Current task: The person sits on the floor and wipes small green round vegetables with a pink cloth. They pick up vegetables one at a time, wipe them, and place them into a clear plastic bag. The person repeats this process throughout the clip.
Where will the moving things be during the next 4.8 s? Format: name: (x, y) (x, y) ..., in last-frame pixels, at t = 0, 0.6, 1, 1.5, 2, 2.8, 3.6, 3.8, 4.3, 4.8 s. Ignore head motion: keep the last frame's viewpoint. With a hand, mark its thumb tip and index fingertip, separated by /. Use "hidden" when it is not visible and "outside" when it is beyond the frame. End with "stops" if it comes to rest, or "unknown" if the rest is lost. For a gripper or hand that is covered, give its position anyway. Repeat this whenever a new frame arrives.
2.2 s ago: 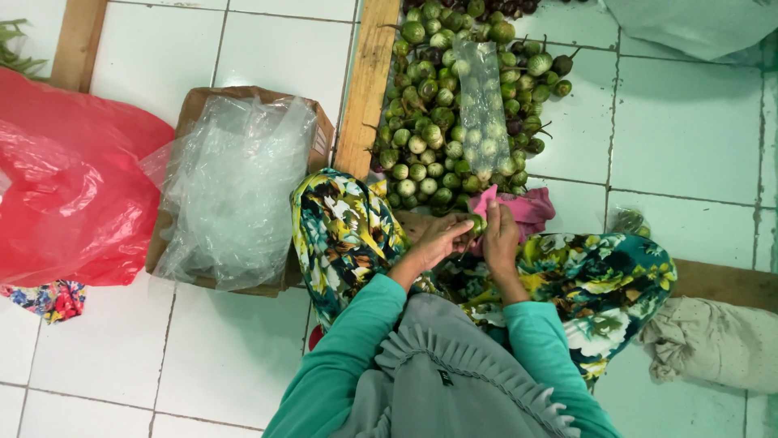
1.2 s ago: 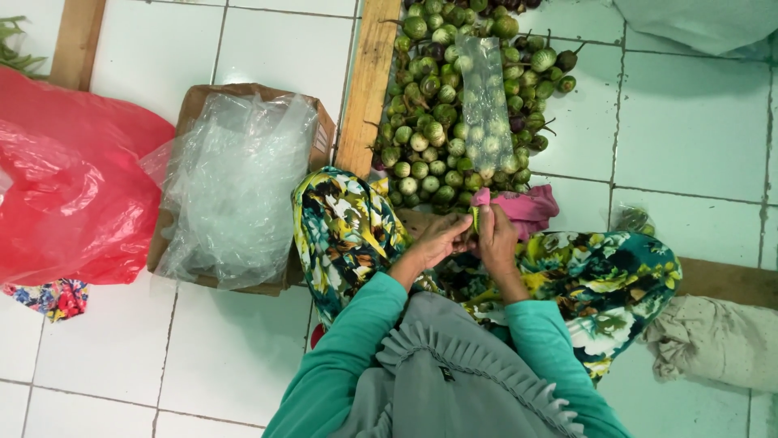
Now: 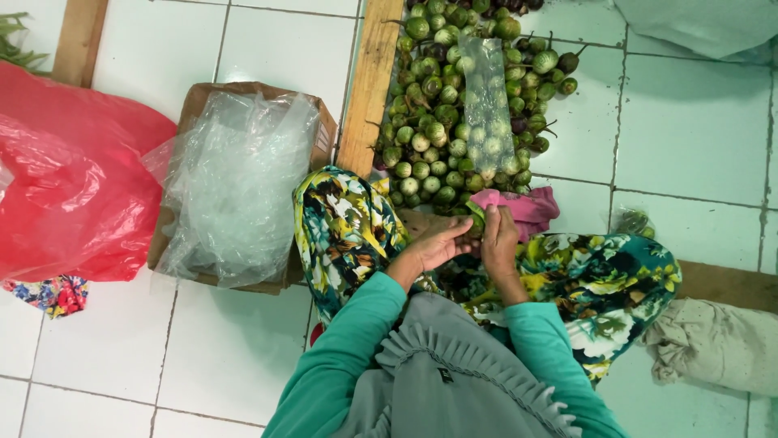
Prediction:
small round green eggplant: (475, 225) (477, 218) (469, 216) (475, 229) (478, 223) (470, 209) (464, 208) (470, 210) stops
left hand: (472, 221)/(472, 224) (471, 215)/(472, 209) (478, 223)/(470, 213) (470, 217)/(475, 228) (474, 217)/(478, 221) (462, 208)/(462, 196) (471, 215)/(468, 198) (464, 210)/(463, 195) (457, 203)/(466, 211) (469, 219)/(469, 200)
right hand: (496, 208)/(483, 218) (500, 205)/(487, 220) (480, 213)/(478, 202) (480, 208)/(474, 216) (555, 197)/(532, 196) (500, 211)/(493, 226) (475, 213)/(478, 200) (490, 208)/(494, 199) (486, 207)/(489, 199) (493, 209)/(490, 204)

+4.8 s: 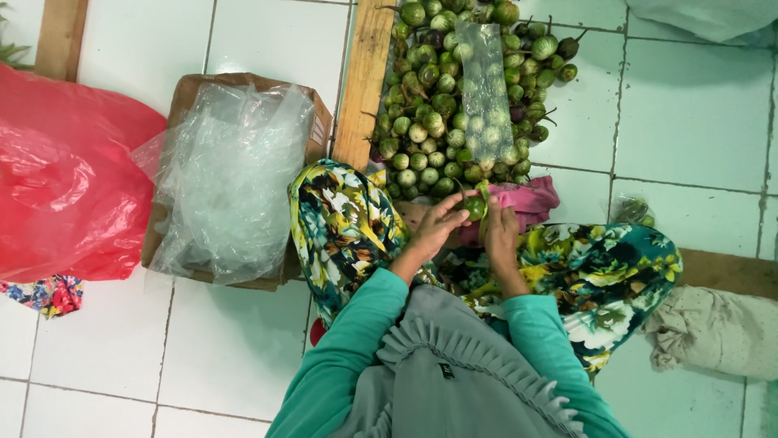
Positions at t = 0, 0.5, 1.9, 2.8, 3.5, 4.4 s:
left hand: (471, 214)/(471, 195) (477, 224)/(478, 203) (476, 219)/(467, 198) (476, 222)/(477, 202) (459, 208)/(467, 210) (482, 218)/(468, 198)
right hand: (496, 203)/(491, 199) (492, 198)/(495, 205) (494, 201)/(498, 196) (475, 204)/(479, 199) (467, 214)/(469, 203) (503, 198)/(494, 187)

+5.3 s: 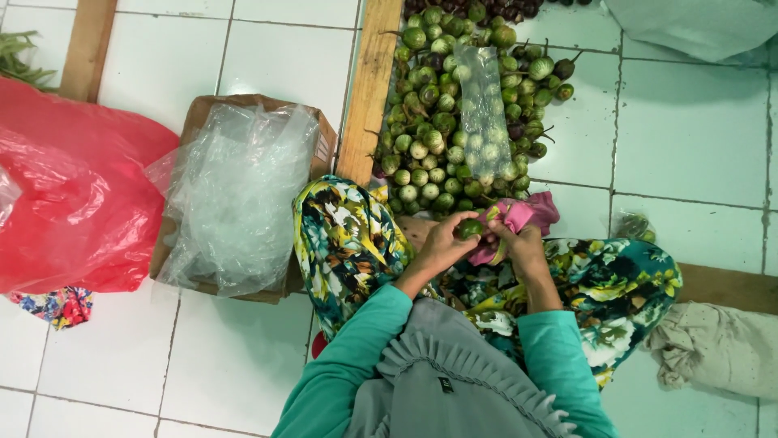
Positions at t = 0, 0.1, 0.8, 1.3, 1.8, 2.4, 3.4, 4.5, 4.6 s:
pink cloth: (518, 220) (519, 219) (516, 228) (537, 232) (537, 237) (523, 232) (532, 233) (519, 228) (519, 229)
small clear plastic bag: (484, 113) (484, 113) (489, 110) (496, 149) (433, 243) (423, 254) (403, 193) (394, 193) (394, 193)
small round green eggplant: (469, 229) (479, 222) (509, 201) (533, 203) (533, 236) (502, 253) hidden hidden hidden
left hand: (480, 243)/(476, 215) (482, 219)/(483, 204) (490, 176)/(488, 172) (514, 199)/(520, 193) (520, 230)/(524, 224) (488, 254)/(490, 247) (388, 170)/(391, 161) (422, 202)/(422, 196) (422, 191)/(417, 197)
right hand: (490, 222)/(493, 229) (503, 215)/(505, 220) (533, 206)/(534, 210) (552, 208)/(554, 235) (530, 238)/(529, 231) (504, 261)/(520, 238) (566, 217)/(542, 203) (516, 235)/(539, 201) (510, 233)/(533, 204)

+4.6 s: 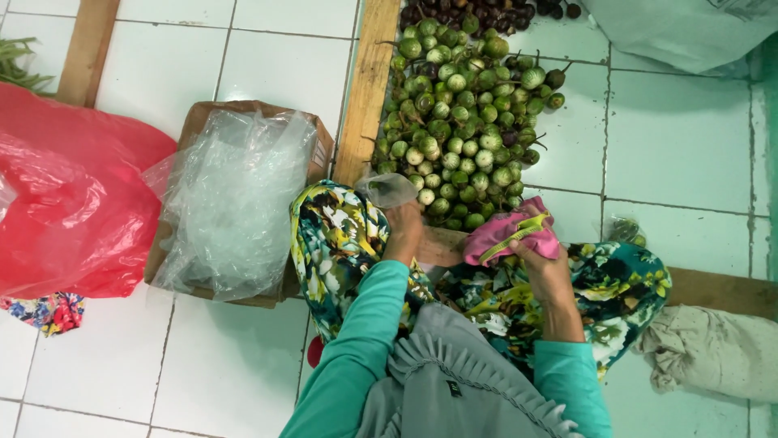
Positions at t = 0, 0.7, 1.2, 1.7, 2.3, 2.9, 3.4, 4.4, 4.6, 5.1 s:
small round green eggplant: hidden (460, 239) (477, 242) (473, 242) (474, 248) (465, 248) (468, 246) (477, 251) (475, 249) (470, 246)
left hand: (418, 197)/(413, 204) (481, 243)/(467, 228) (483, 257)/(478, 228) (473, 256)/(478, 223) (482, 266)/(474, 219) (477, 263)/(468, 215) (476, 262)/(476, 219) (478, 262)/(479, 223) (482, 257)/(477, 218) (474, 259)/(473, 211)
right hand: (503, 237)/(525, 209) (464, 236)/(474, 229) (493, 221)/(495, 225) (486, 234)/(481, 231) (492, 223)/(482, 239) (482, 229)/(481, 238) (481, 233)/(479, 245) (508, 226)/(503, 224) (473, 235)/(476, 229) (496, 227)/(486, 239)

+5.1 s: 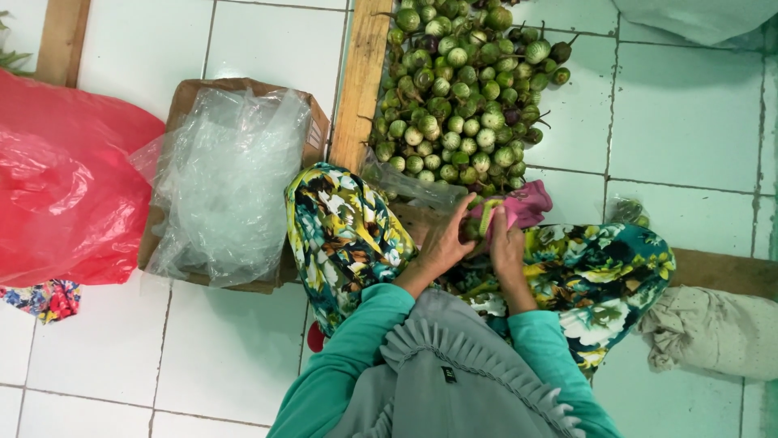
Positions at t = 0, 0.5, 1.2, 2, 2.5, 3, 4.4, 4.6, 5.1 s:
small round green eggplant: (472, 229) (476, 227) (472, 229) (468, 232) (472, 231) (468, 222) (458, 218) (462, 219) (472, 223)
left hand: (476, 242)/(476, 193) (480, 240)/(477, 197) (470, 245)/(479, 201) (474, 245)/(479, 198) (480, 247)/(481, 197) (478, 232)/(473, 207) (474, 215)/(474, 209) (472, 217)/(474, 212) (465, 216)/(467, 210)
right hand: (499, 209)/(488, 221) (495, 211)/(488, 216) (466, 213)/(478, 211) (488, 211)/(481, 214) (499, 205)/(487, 201) (485, 218)/(484, 226) (470, 220)/(470, 205) (480, 212)/(479, 199) (486, 218)/(484, 203)

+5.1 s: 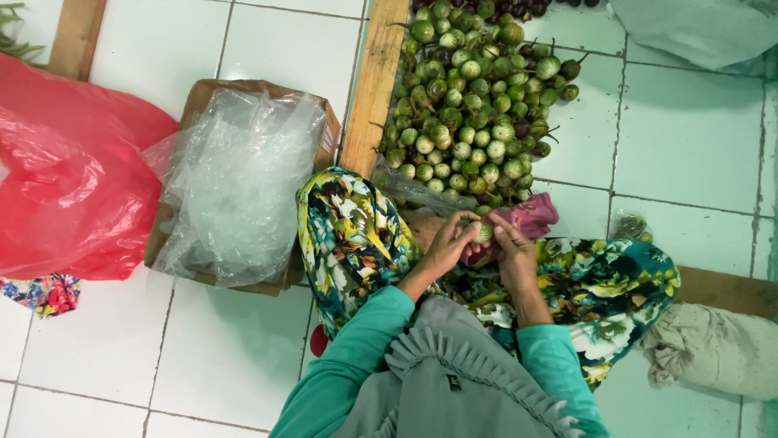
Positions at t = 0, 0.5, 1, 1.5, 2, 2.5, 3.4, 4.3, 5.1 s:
pink cloth: (523, 220) (523, 220) (523, 220) (523, 220) (523, 220) (508, 224) (508, 227) (521, 218) (523, 218)
small clear plastic bag: (421, 195) (421, 195) (421, 191) (383, 162) (362, 150) (363, 136) stops
small round green eggplant: (483, 232) (483, 220) (473, 206) hidden hidden hidden hidden hidden hidden
left hand: (477, 225)/(478, 219) (461, 224)/(468, 212) (451, 210)/(453, 208) (403, 181)/(402, 180) (346, 155)/(346, 152) (415, 161)/(425, 157) (407, 157)/(397, 139) (480, 240)/(468, 208) (478, 229)/(467, 213)
right hand: (497, 228)/(495, 213) (504, 216)/(518, 203) (486, 195)/(495, 191) (397, 157)/(394, 150) (390, 134)/(387, 124) (495, 217)/(493, 207) (504, 243)/(516, 218) (489, 217)/(485, 233) (502, 212)/(502, 231)

